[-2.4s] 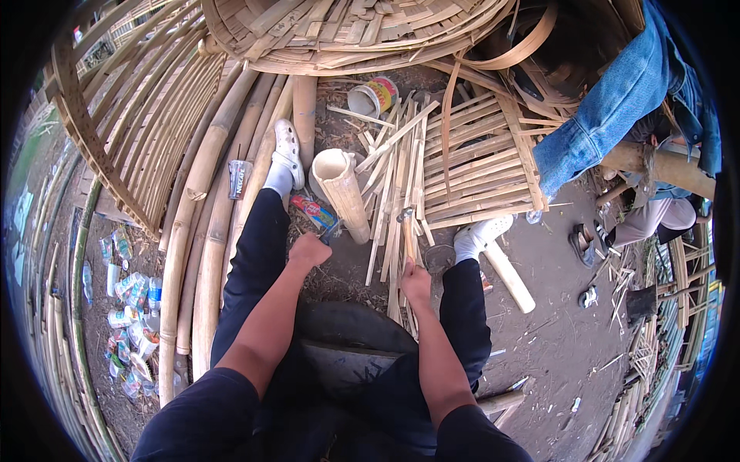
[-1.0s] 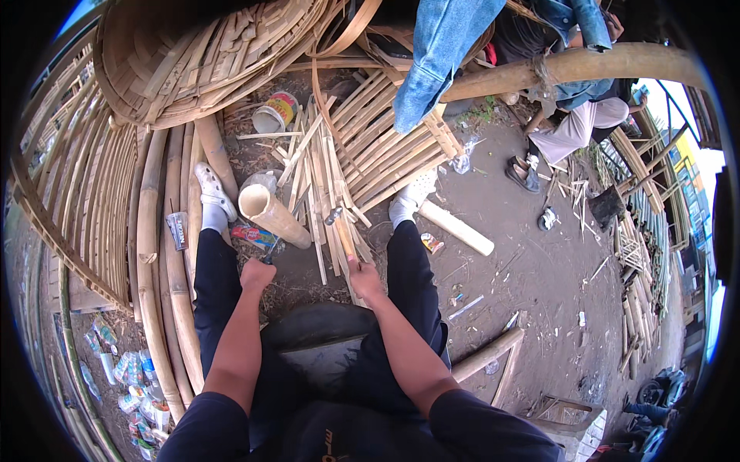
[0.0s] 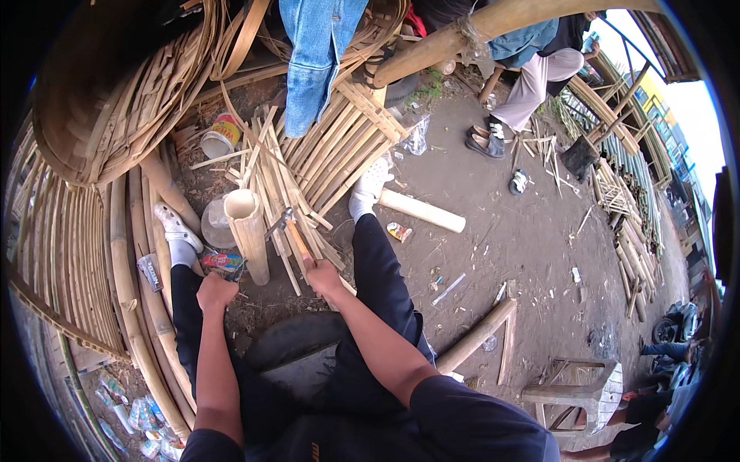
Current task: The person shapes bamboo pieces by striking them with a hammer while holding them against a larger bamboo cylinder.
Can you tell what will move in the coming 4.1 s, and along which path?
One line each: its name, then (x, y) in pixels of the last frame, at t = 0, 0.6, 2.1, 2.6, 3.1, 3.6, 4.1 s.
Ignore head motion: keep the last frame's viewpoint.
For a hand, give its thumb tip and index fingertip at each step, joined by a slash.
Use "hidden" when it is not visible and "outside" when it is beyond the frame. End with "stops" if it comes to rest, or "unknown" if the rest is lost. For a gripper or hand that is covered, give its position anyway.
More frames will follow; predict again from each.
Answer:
hammer with wooden handle: (297, 240) (288, 240) (303, 228) (297, 253) (293, 232) (284, 245) (282, 228)
long knife with black handle: (239, 270) (243, 269) (250, 268) (258, 277) (254, 275) (245, 271) (242, 262)
thick hollow bamboo cylinder: (249, 234) (252, 235) (252, 228) (271, 239) (266, 236) (236, 239) (236, 226)
left hand: (229, 288)/(220, 285) (233, 291)/(225, 289) (253, 294)/(244, 297) (250, 298)/(244, 297) (250, 297)/(241, 297) (248, 293)/(243, 294) (244, 289)/(238, 296)
right hand: (304, 255)/(310, 280) (295, 258)/(302, 281) (311, 250)/(320, 265) (301, 265)/(307, 272) (299, 250)/(310, 265) (295, 257)/(308, 273) (290, 244)/(304, 262)

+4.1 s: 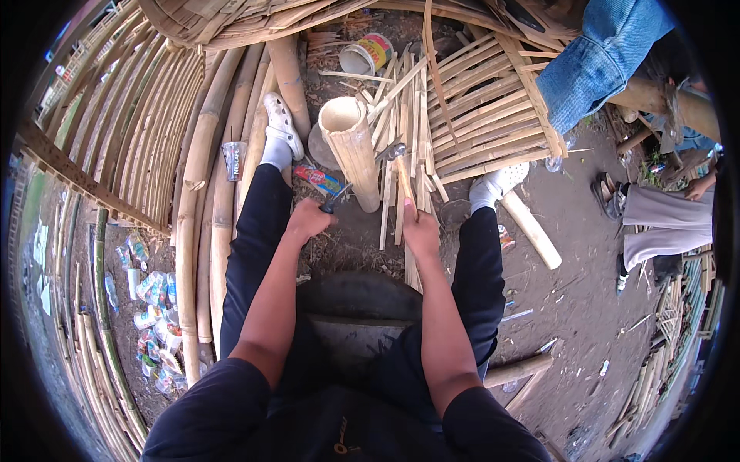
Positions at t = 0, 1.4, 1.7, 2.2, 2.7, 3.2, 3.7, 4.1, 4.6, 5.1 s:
hammer with wooden handle: (405, 179) (416, 193) (407, 203) (415, 202) (420, 195) (438, 167) (393, 196) (398, 202) (391, 199) (400, 195)
long knife with black handle: (342, 192) (343, 215) (350, 211) (352, 213) (335, 212) (344, 208) (343, 215) (342, 205) (324, 209) (335, 212)
thick hollow bamboo cylinder: (353, 152) (363, 180) (365, 173) (368, 176) (336, 168) (348, 170) (345, 181) (348, 167) (338, 170) (353, 176)
left hand: (331, 221)/(320, 224) (320, 237)/(314, 229) (326, 234)/(318, 226) (331, 240)/(324, 234) (330, 245)/(329, 240) (332, 235)/(321, 232) (330, 239)/(322, 234) (331, 232)/(321, 227) (311, 230)/(299, 224) (315, 237)/(306, 230)
right hand: (406, 201)/(409, 224) (412, 216)/(410, 235) (410, 219)/(412, 238) (413, 221)/(414, 234) (424, 220)/(428, 237) (436, 206)/(437, 223) (395, 218)/(399, 233) (401, 220)/(404, 238) (394, 217)/(396, 237) (405, 214)/(403, 238)

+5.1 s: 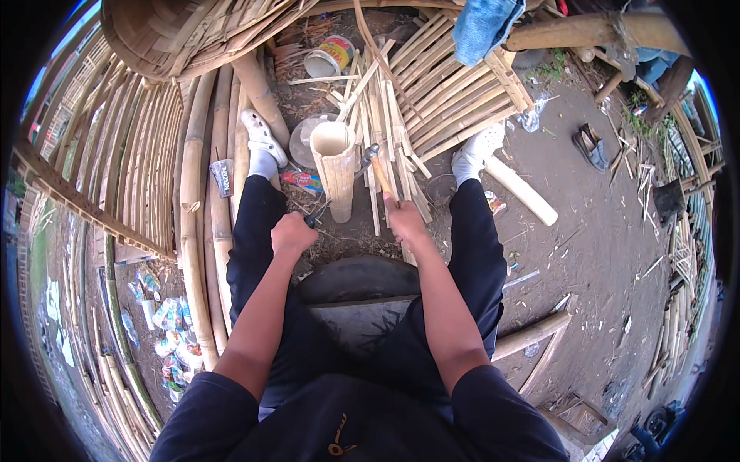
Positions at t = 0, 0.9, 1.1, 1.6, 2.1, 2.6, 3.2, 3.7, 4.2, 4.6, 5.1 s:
hammer with wooden handle: (382, 178) (394, 179) (391, 180) (386, 149) (414, 155) (396, 189) (397, 145) (389, 207) (405, 201) (400, 196) (402, 195)
long knife with black handle: (325, 206) (344, 203) (342, 207) (337, 201) (332, 195) (312, 202) (321, 188) (327, 205) (340, 201) (334, 197) (338, 204)
thick hollow bamboo cylinder: (335, 169) (365, 167) (361, 175) (346, 170) (335, 165) (296, 169) (314, 154) (340, 169) (356, 170) (336, 162) (344, 168)
left hand: (309, 232)/(301, 227) (332, 226)/(322, 222) (331, 228)/(317, 225) (316, 226)/(310, 223) (316, 220)/(310, 218) (318, 219)/(318, 225) (326, 208)/(321, 214) (321, 224)/(313, 230) (322, 222)/(304, 215) (320, 232)/(304, 234) (321, 233)/(305, 234)
right hand: (389, 194)/(393, 218) (397, 197)/(402, 218) (393, 195)/(398, 216) (388, 178)/(396, 194) (418, 178)/(421, 200) (400, 200)/(403, 216) (399, 173)/(392, 196) (386, 207)/(378, 226) (394, 212)/(400, 222) (391, 204)/(399, 217) (393, 204)/(402, 217)

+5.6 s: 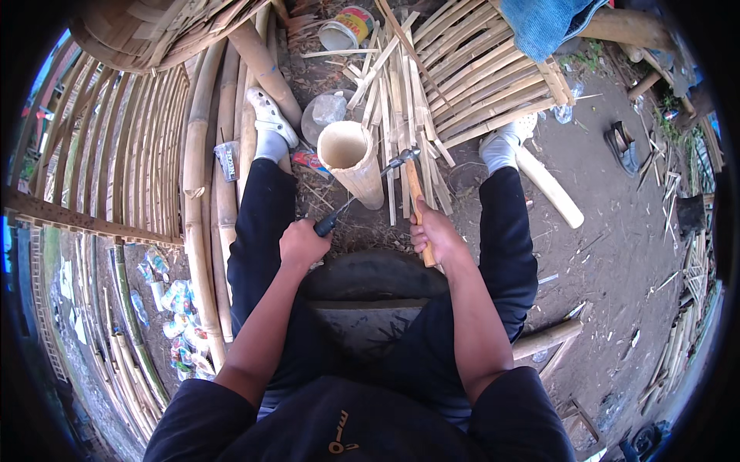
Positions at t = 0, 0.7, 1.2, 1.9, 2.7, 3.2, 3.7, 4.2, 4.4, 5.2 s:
hammer with wooden handle: (414, 187) (413, 186) (408, 187) (407, 178) (419, 173) (410, 184) (411, 183) (398, 170) (407, 171) (423, 168)
long knife with black handle: (348, 203) (347, 206) (348, 196) (351, 190) (353, 192) (328, 186) (338, 184) (329, 186) (339, 190) (333, 186)
thick hollow bamboo cylinder: (354, 165) (351, 169) (356, 156) (366, 153) (365, 152) (328, 146) (346, 142) (345, 147) (354, 149) (335, 144)
left hand: (328, 234)/(315, 234) (328, 237)/(317, 238) (333, 226)/(319, 223) (334, 218)/(318, 214) (331, 218)/(320, 214) (317, 215)/(308, 211) (323, 209)/(312, 211) (312, 211)/(300, 203) (317, 217)/(307, 209) (322, 218)/(307, 213)
right hand: (420, 195)/(416, 222) (417, 198)/(415, 224) (407, 193)/(407, 215) (415, 191)/(414, 217) (422, 195)/(428, 212) (414, 203)/(420, 224) (411, 202)/(411, 221) (405, 192)/(406, 211) (411, 194)/(413, 216) (425, 193)/(429, 210)

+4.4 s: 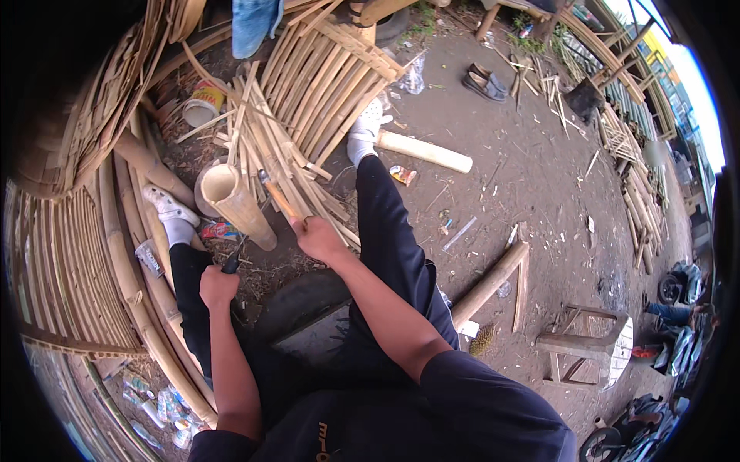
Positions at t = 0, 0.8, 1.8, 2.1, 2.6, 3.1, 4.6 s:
hammer with wooden handle: (281, 202) (296, 193) (302, 151) (293, 131) (293, 207) (290, 185) (284, 223)
thick hollow bamboo cylinder: (237, 207) (221, 209) (213, 216) (223, 212) (232, 205) (243, 206) (246, 216)
right hand: (292, 218)/(305, 235) (306, 212)/(318, 224) (311, 174)/(315, 191) (297, 171)/(304, 194) (302, 216)/(312, 229) (299, 207)/(310, 220) (291, 230)/(305, 246)

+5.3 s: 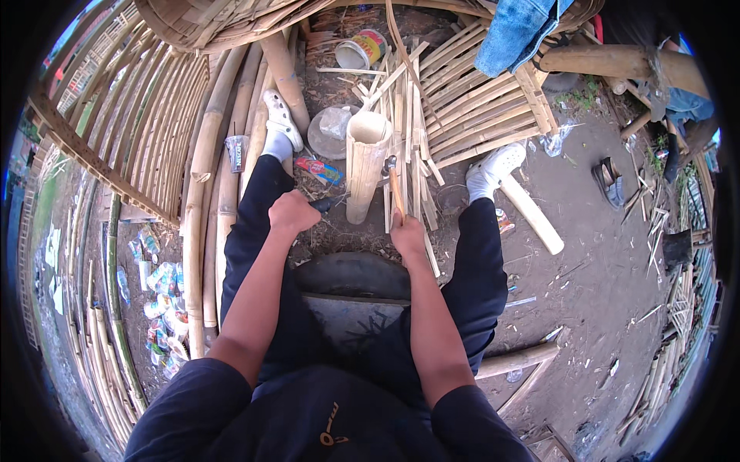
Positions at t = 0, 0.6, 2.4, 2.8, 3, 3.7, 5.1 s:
hammer with wooden handle: (397, 191) (398, 170) (570, 427) (587, 396) (594, 367) (440, 192) (400, 200)
long knife with black handle: (342, 196) (336, 195) (551, 383) (547, 334) (543, 302) (353, 199) (348, 224)
thick hollow bamboo cylinder: (365, 164) (350, 163) (600, 360) (603, 298) (593, 255) (403, 147) (382, 226)
left hand: (310, 215)/(302, 205) (310, 219)/(301, 211) (517, 380)/(517, 370) (509, 337)/(504, 330) (494, 309)/(488, 301) (318, 233)/(300, 227) (312, 233)/(315, 226)
right hand: (395, 211)/(398, 226) (399, 195)/(402, 208) (552, 439)/(527, 438) (564, 415)/(538, 414) (568, 390)/(542, 389) (434, 218)/(426, 242) (396, 227)/(398, 236)

